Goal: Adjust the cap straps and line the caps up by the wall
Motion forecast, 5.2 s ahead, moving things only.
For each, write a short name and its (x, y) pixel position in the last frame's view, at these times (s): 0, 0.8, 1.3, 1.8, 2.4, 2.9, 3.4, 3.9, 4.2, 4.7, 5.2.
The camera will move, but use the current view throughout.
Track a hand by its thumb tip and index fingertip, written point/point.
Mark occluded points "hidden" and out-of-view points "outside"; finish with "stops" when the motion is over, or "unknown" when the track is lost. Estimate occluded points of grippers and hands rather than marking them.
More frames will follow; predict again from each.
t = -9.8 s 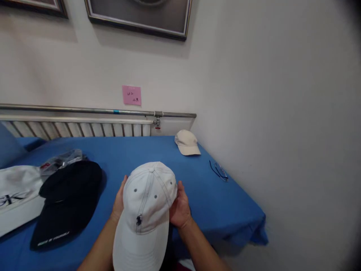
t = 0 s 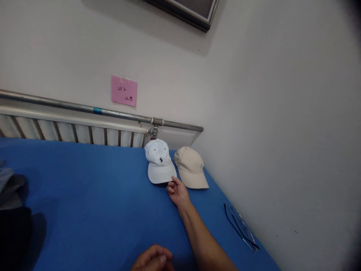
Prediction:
dark navy cap with lettered brim: (12, 238) (12, 238) (12, 238) (12, 238) (12, 238) outside outside outside outside outside outside
right hand: (173, 172)/(171, 175) (175, 179)/(173, 181) (171, 196)/(174, 194) (142, 225)/(142, 222) (141, 240)/(141, 233) (144, 265)/(143, 256) (149, 260)/(147, 255) outside/(147, 266) outside outside unknown

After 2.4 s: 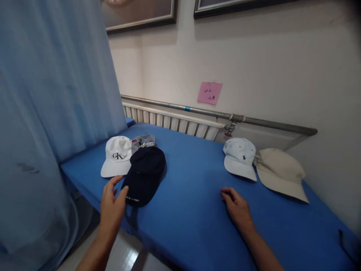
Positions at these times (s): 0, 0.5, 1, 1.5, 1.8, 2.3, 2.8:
dark navy cap with lettered brim: (144, 174) (143, 174) (154, 171) (197, 210) (183, 205) (181, 205) (187, 238)
left hand: (128, 185)/(125, 177) (119, 190)/(114, 186) (146, 192)/(144, 180) (163, 200)/(167, 196) (159, 178)/(164, 171) (163, 231)/(184, 214) (168, 224)/(173, 224)
right hand: (222, 192)/(220, 191) (226, 203)/(223, 202) (229, 204)/(226, 202) (234, 209)/(228, 203) (228, 217)/(223, 203) (222, 232)/(207, 211) (267, 226)/(251, 237)

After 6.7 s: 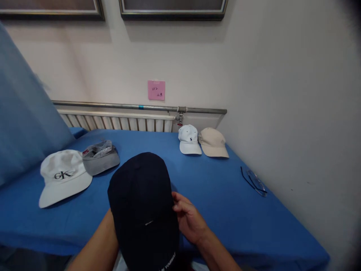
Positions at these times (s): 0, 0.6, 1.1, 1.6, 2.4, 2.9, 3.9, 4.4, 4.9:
dark navy cap with lettered brim: (144, 211) (158, 176) (168, 171) (170, 169) (167, 169) (167, 165) (168, 169) (168, 170) (159, 157)
right hand: (174, 209)/(169, 198) (177, 155)/(170, 158) (182, 156)/(178, 157) (185, 156)/(182, 156) (183, 156)/(180, 158) (176, 160)/(172, 156) (174, 163)/(171, 160) (174, 162)/(172, 166) (182, 156)/(180, 159)

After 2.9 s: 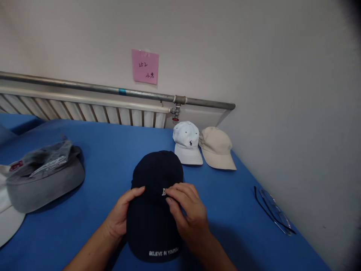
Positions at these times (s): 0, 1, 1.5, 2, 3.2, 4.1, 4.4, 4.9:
dark navy cap with lettered brim: (155, 203) (157, 207) (156, 209) (143, 183) (138, 190) (140, 195) (142, 195) (140, 197)
left hand: (147, 189)/(154, 192) (148, 191)/(158, 194) (149, 192)/(157, 198) (130, 209)/(136, 192) (152, 201)/(152, 204) (145, 205)/(149, 204) (145, 198)/(144, 198) (142, 202)/(148, 205)
right hand: (172, 197)/(165, 193) (167, 200)/(164, 194) (168, 200)/(163, 204) (181, 185)/(177, 187) (172, 195)/(174, 191) (161, 231)/(146, 228) (169, 218)/(158, 221) (175, 194)/(164, 194)

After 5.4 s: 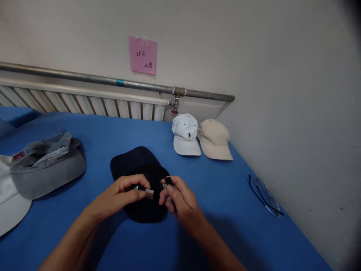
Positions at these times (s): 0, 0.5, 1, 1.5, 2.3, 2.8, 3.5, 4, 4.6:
left hand: (144, 192)/(147, 193) (146, 191)/(146, 192) (144, 192)/(143, 191) (147, 196)/(146, 195) (147, 197)/(147, 199) (148, 199)/(148, 202) (153, 193)/(150, 199) stops
right hand: (167, 184)/(159, 183) (166, 189)/(159, 185) (169, 191)/(162, 186) (164, 197)/(158, 203) (163, 200)/(158, 208) (162, 203)/(157, 210) (161, 198)/(159, 207) (163, 200)/(158, 200) (164, 201)/(160, 197)

